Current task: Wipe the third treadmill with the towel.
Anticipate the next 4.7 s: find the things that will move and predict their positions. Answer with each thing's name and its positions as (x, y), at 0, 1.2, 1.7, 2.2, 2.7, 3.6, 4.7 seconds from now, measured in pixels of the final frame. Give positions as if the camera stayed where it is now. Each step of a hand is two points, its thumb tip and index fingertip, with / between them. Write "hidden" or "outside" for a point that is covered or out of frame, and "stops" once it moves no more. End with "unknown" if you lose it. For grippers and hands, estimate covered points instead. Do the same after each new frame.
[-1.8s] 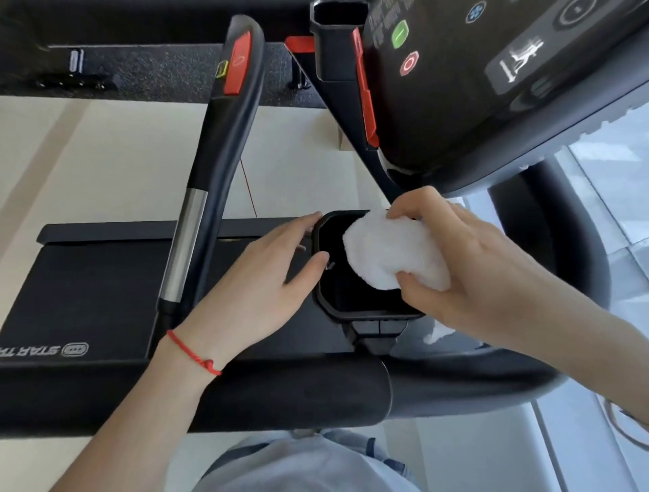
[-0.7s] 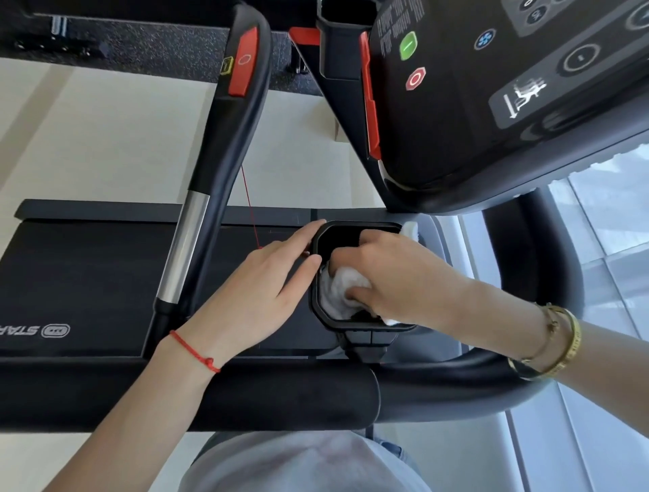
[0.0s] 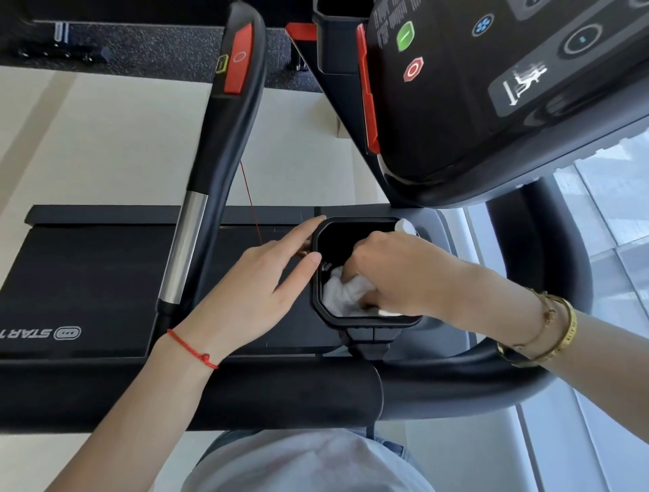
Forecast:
white towel: (347, 292) (344, 291) (350, 280) (413, 274) (421, 259) (399, 251) (363, 368)
left hand: (317, 256)/(325, 210) (315, 257)/(325, 208) (319, 255)/(325, 208) (331, 267)/(329, 208) (333, 275)/(324, 212) (330, 271)/(318, 211) (239, 335)/(255, 295)
right hand: (363, 280)/(361, 288) (371, 288)/(347, 272) (361, 274)/(360, 280) (426, 290)/(437, 231) (416, 252)/(433, 275) (403, 264)/(414, 208) (386, 369)/(349, 318)

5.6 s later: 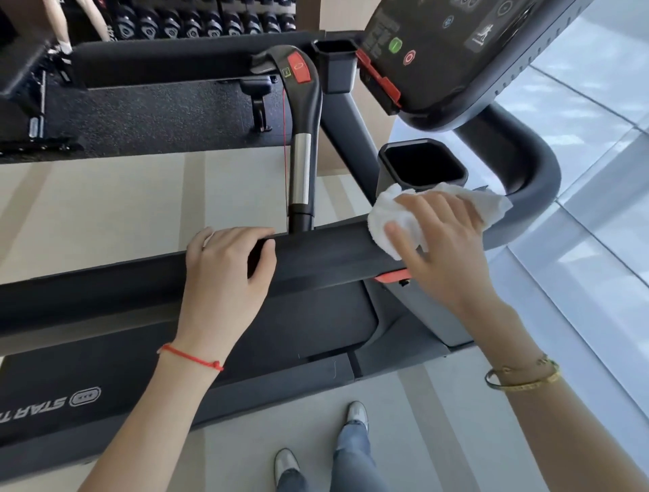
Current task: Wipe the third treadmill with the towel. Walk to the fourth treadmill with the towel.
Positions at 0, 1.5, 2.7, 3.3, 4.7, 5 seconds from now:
white towel: (411, 215) outside outside outside outside outside
left hand: (263, 246)/(271, 239) outside unknown
right hand: (397, 221)/(402, 201) outside outside unknown

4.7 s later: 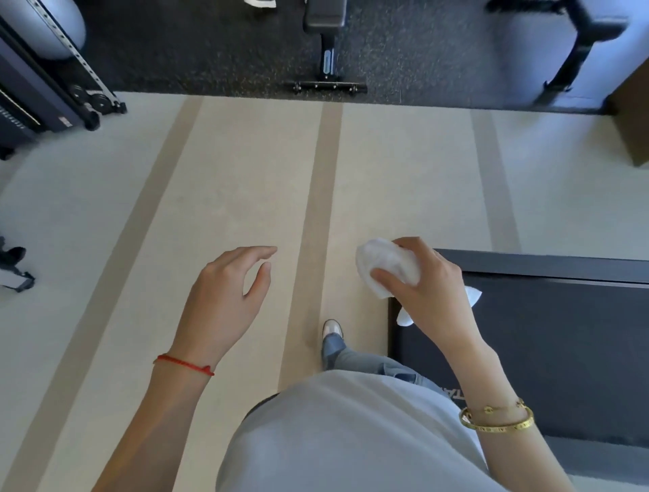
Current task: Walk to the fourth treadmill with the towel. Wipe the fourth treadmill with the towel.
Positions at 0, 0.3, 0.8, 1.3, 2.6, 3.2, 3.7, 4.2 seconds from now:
white towel: (389, 267) (407, 164) (436, 81) (496, 24) outside outside outside outside
left hand: (264, 265)/(274, 252) (298, 141)/(307, 135) (361, 35)/(370, 34) outside outside outside outside outside
right hand: (378, 271)/(393, 247) (399, 164)/(411, 151) (426, 80)/(441, 74) (486, 21)/(505, 20) outside outside outside outside

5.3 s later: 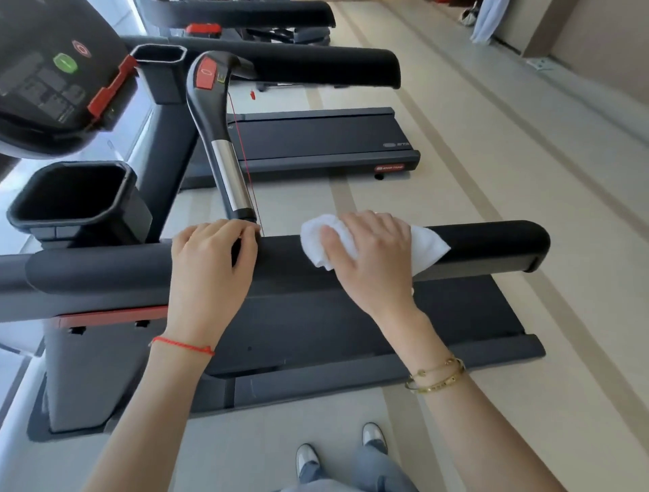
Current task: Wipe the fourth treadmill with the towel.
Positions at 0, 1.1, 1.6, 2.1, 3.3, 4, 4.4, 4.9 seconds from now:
white towel: (345, 241) (514, 217) (533, 217) (495, 231) (521, 228) (503, 219) (467, 230) (462, 220)
left hand: (242, 231)/(255, 234) (430, 218)/(418, 244) (423, 217)/(410, 243) (419, 217)/(410, 245) (419, 217)/(412, 246) (420, 217)/(412, 244) (420, 217)/(421, 250) (381, 219)/(374, 234)
right hand: (336, 226)/(343, 236) (516, 206)/(505, 217) (531, 209)/(525, 218) (491, 230)/(480, 210) (528, 235)/(520, 217) (505, 214)/(496, 223) (468, 233)/(454, 215) (457, 215)/(474, 243)

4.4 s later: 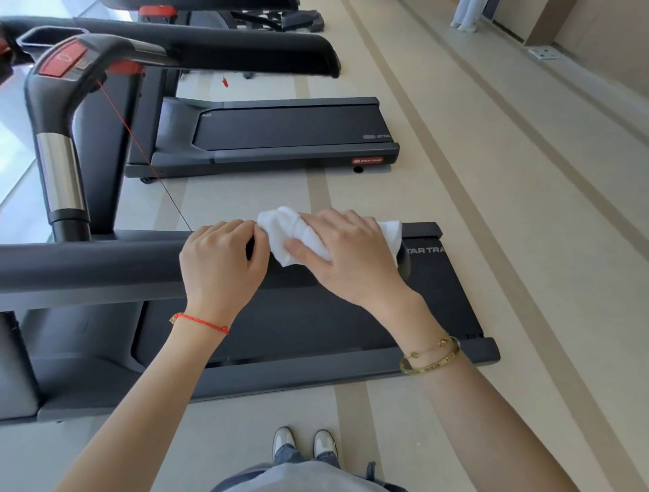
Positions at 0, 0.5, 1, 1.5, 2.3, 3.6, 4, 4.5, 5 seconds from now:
white towel: (302, 236) (302, 225) (265, 238) (329, 219) (340, 230) outside outside outside outside
left hand: (246, 222)/(241, 258) (196, 223)/(200, 239) (180, 222)/(188, 249) (216, 217)/(218, 244) (235, 219)/(230, 260) outside outside stops
right hand: (290, 240)/(298, 219) (294, 219)/(318, 250) (260, 250)/(270, 221) (329, 216)/(340, 241) (338, 233)/(341, 223) outside/(10, 227) outside outside outside/(14, 230)

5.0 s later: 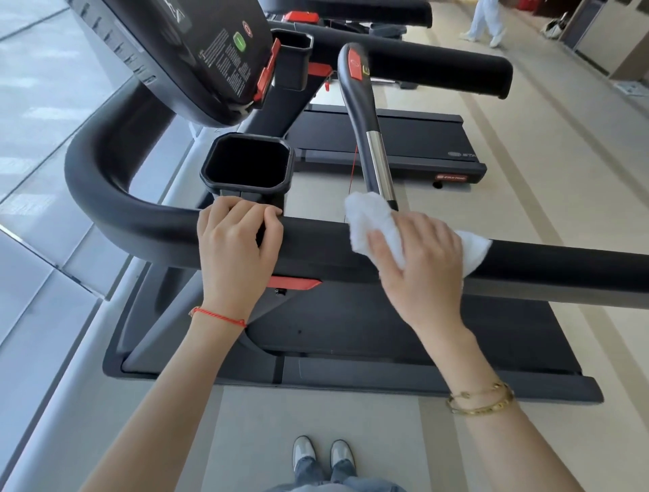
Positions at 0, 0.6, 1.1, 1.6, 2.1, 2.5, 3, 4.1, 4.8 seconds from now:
white towel: (383, 228) (392, 231) (454, 228) (561, 249) (611, 253) outside outside (414, 238) (284, 208)
left hand: (258, 208)/(271, 216) (265, 206)/(272, 216) (407, 221)/(401, 236) (513, 228)/(491, 256) (567, 236)/(547, 265) (609, 241)/(588, 270) (612, 241)/(612, 273) (337, 218)/(338, 220) (194, 187)/(206, 181)
right hand: (378, 230)/(388, 219) (390, 234)/(399, 220) (456, 221)/(474, 252) (570, 252)/(555, 241) (626, 255)/(606, 250) outside outside (418, 249)/(411, 216) (282, 214)/(290, 198)

